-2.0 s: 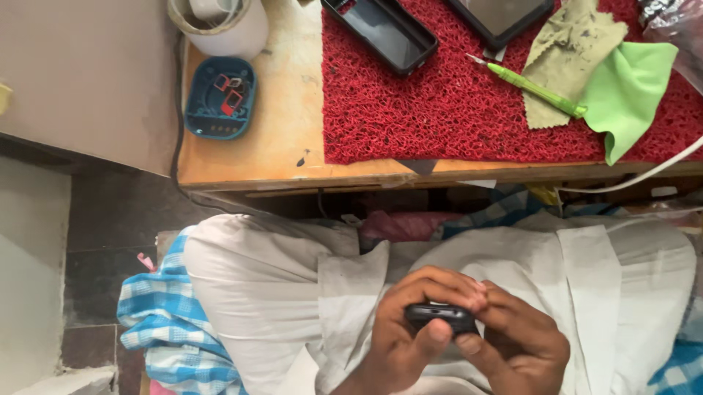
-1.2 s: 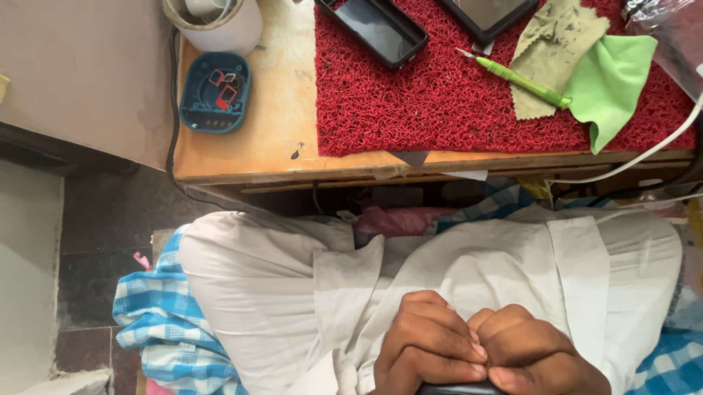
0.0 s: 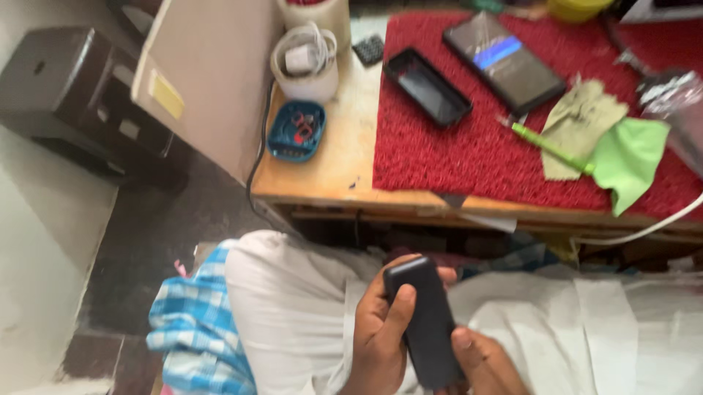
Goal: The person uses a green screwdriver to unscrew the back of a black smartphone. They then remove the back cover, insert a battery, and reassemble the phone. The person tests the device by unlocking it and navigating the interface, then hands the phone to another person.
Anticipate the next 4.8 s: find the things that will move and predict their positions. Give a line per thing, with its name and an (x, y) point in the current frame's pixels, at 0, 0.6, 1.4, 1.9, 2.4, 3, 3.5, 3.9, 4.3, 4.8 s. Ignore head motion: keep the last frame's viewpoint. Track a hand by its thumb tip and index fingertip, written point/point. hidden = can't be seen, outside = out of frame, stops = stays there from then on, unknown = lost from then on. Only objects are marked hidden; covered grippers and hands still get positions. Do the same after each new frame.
black keypad phone: (424, 320) (429, 229) hidden hidden hidden (424, 291) (306, 234) (408, 269) (378, 261) (343, 256)
black phone back shell: (427, 87) (427, 87) (427, 87) (427, 87) (427, 87) (427, 87) (427, 87) (427, 87) (427, 87) (417, 112)
clear plastic bag: (672, 110) (672, 110) (672, 110) (672, 110) (672, 110) (672, 110) outside hidden hidden hidden
left hand: (407, 293)/(419, 262) (402, 245)/(435, 225) unknown
right hand: (455, 329)/(426, 321) (389, 291)/(360, 239) outside outside outside (609, 147)/(602, 113) (687, 21)/outside (545, 211)/(545, 205) (464, 180)/(464, 159) (437, 119)/(429, 108)

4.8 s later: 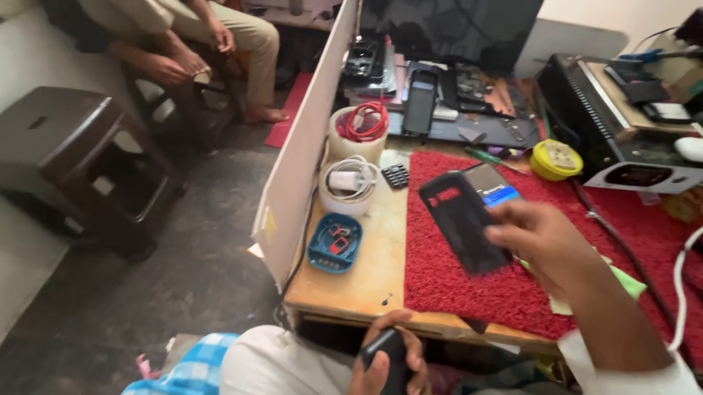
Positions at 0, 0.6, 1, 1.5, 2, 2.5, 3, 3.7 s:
black keypad phone: (388, 360) (458, 354) (503, 391) (476, 372) outside outside outside (503, 339)
black phone back shell: (464, 222) (490, 380) outside (490, 392) outside outside outside (503, 345)
left hand: (381, 355)/(402, 311) (414, 321)/(459, 286) outside/(526, 346) (497, 362)/(479, 320) outside/(502, 374) outside (511, 386)/(521, 373) (505, 350)/(496, 315)
right hand: (487, 234)/(474, 219) outside/(517, 346) outside/(541, 376) outside outside/(535, 365) outside (565, 389)/(544, 374) (534, 313)/(526, 284)

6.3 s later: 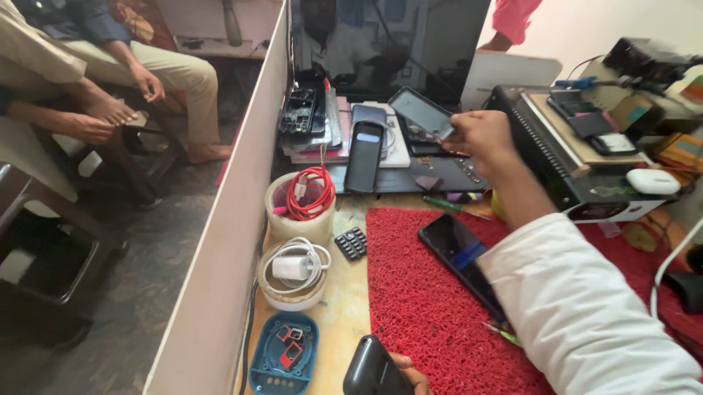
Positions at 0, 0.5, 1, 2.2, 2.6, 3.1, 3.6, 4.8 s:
black keypad phone: hidden (392, 373) (383, 376) (458, 127) (466, 51) (463, 38) outside hidden
flat dark battery cover: (422, 113) (446, 129) (438, 57) hidden hidden hidden hidden hidden
black phone inner frame: (300, 111) (300, 111) (300, 111) (300, 111) (300, 111) (300, 111) (300, 111) (304, 129)
right hand: (453, 118)/(449, 124) (471, 110)/(468, 106) (465, 82)/(458, 81) (486, 120)/(476, 120) (488, 51)/(490, 46) (483, 41)/(481, 40) (479, 6)/(461, 18) (313, 141)/(312, 118)

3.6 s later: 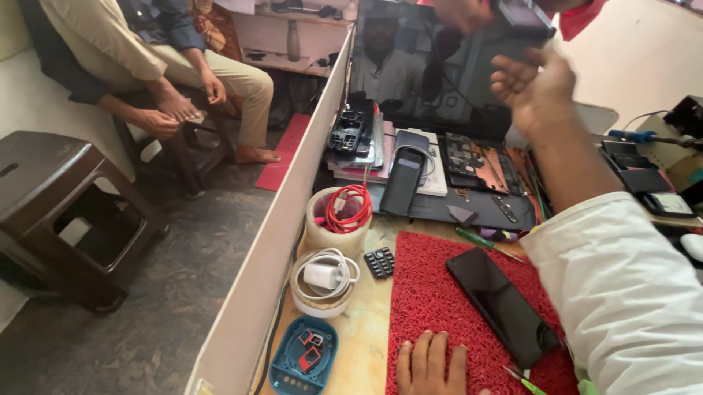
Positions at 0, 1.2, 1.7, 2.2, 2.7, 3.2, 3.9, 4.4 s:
black touchscreen smartphone: (501, 307) hidden (483, 295) (514, 291) (520, 391) outside outside (512, 392)
black phone inner frame: (348, 129) (344, 145) (401, 145) (401, 145) (401, 145) hidden hidden hidden
left hand: (484, 375)/(457, 345) (478, 366)/(464, 363) outside/(454, 352) (462, 340)/(452, 311) (436, 330)/(497, 332) (440, 332)/(501, 344) (442, 341)/(491, 343) (437, 338)/(483, 341)
right hand: (533, 47)/(512, 56) (352, 156)/(354, 135) (474, 328)/(501, 265) (469, 298)/(509, 219) outside/(519, 340) outside/(491, 345) outside/(485, 348) (508, 393)/(478, 351)

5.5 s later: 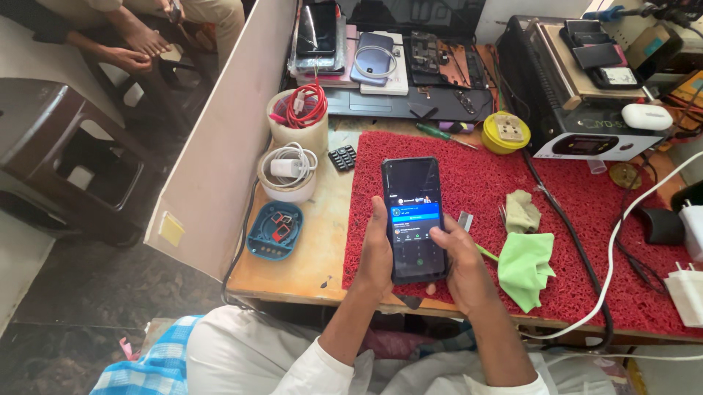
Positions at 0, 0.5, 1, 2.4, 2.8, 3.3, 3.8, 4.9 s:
left hand: (372, 200)/(418, 204) (364, 199)/(418, 204) (367, 201)/(419, 206) (363, 204)/(406, 201) (361, 205)/(403, 199) (362, 206)/(402, 199) (362, 204)/(411, 200) (389, 210)/(415, 204)
right hand: (440, 227)/(417, 217) (417, 271)/(424, 220) (419, 266)/(419, 226) (404, 213)/(402, 181) (415, 241)/(410, 208) (405, 220)/(399, 191) (418, 244)/(408, 225) (443, 248)/(424, 221)

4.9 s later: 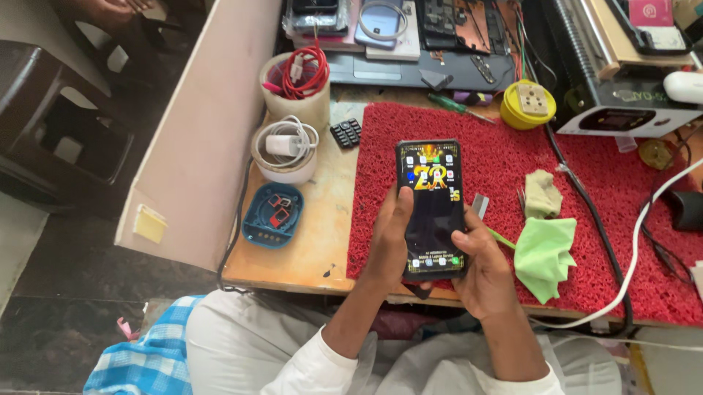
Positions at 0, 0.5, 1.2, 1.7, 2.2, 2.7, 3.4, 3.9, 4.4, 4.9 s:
left hand: (400, 191)/(428, 183) (417, 221)/(425, 183) (416, 218)/(427, 188) (413, 210)/(426, 187) (414, 211)/(426, 189) (415, 211)/(426, 189) (410, 212)/(427, 190) (404, 206)/(422, 185) (400, 210)/(408, 186) (406, 206)/(420, 183)
right hand: (460, 233)/(437, 202) (456, 243)/(442, 202) (456, 247)/(443, 205) (444, 241)/(441, 205) (440, 244)/(441, 206) (439, 250)/(446, 204) (445, 259)/(451, 205) (453, 257)/(447, 207) (457, 246)/(445, 208) (458, 247)/(443, 208)

